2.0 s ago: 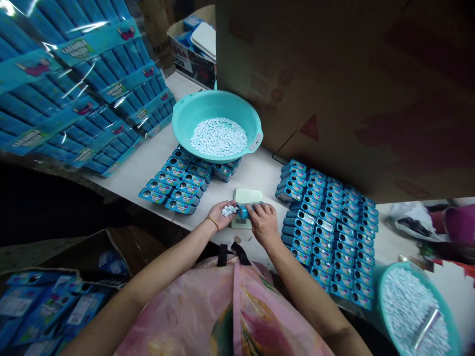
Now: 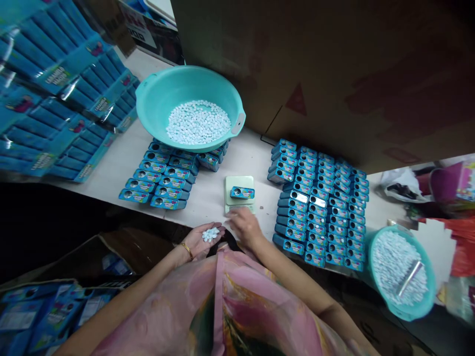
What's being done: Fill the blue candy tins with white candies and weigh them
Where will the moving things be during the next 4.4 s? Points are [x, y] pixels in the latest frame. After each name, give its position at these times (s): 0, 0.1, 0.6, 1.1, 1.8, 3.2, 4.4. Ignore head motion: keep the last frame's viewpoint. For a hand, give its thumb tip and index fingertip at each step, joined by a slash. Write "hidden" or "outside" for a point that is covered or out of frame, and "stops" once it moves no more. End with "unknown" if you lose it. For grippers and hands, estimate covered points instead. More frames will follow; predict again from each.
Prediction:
blue candy tin: [242, 193] [240, 192] [201, 167] stops
blue candy tin: hidden hidden hidden [282, 176] [236, 192] stops
handful of white candies: [210, 234] [208, 233] [183, 236] [195, 225] [199, 226] [208, 210] [192, 224]
left hand: [213, 225]/[217, 224] [211, 225]/[215, 224] [187, 227]/[190, 224] [200, 218]/[204, 214] [203, 219]/[207, 216] [209, 203]/[215, 198] [193, 217]/[199, 209]
right hand: [229, 222]/[225, 212] [246, 205]/[245, 192] [207, 177]/[207, 164] [282, 177]/[279, 174] [242, 196]/[237, 192] [241, 204]/[237, 189] [253, 190]/[249, 187]

